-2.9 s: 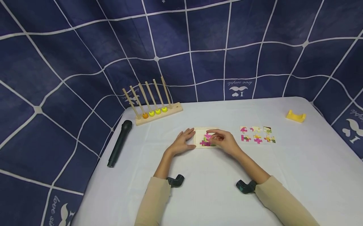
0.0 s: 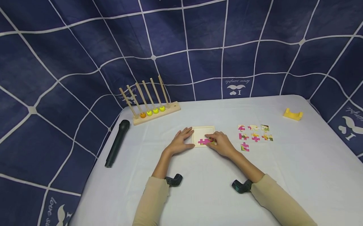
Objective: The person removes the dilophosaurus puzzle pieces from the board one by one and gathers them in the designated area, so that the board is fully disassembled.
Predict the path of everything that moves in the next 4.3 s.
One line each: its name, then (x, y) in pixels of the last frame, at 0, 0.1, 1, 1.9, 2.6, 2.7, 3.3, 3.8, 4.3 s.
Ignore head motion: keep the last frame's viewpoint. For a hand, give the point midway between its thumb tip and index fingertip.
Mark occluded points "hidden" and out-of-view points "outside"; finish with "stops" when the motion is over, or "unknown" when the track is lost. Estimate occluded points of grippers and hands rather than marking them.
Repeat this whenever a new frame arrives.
mostly pink puzzle piece: (204, 142) (204, 142) (203, 142) (220, 141) (256, 148) stops
right hand: (205, 141) (204, 142) (205, 142) (224, 142) (263, 148) (262, 149) (263, 149) (261, 144) (233, 133)

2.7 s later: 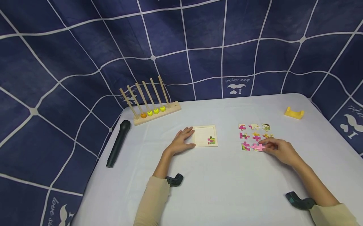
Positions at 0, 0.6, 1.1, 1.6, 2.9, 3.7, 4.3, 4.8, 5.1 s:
green and pink puzzle piece: (212, 141) (212, 141) (212, 141) (212, 141) (211, 141) (211, 140) (210, 138) (222, 136) (247, 134)
right hand: (263, 148) (264, 148) (262, 143) (233, 132) (210, 141) (209, 141) (209, 140) (222, 136) (247, 136)

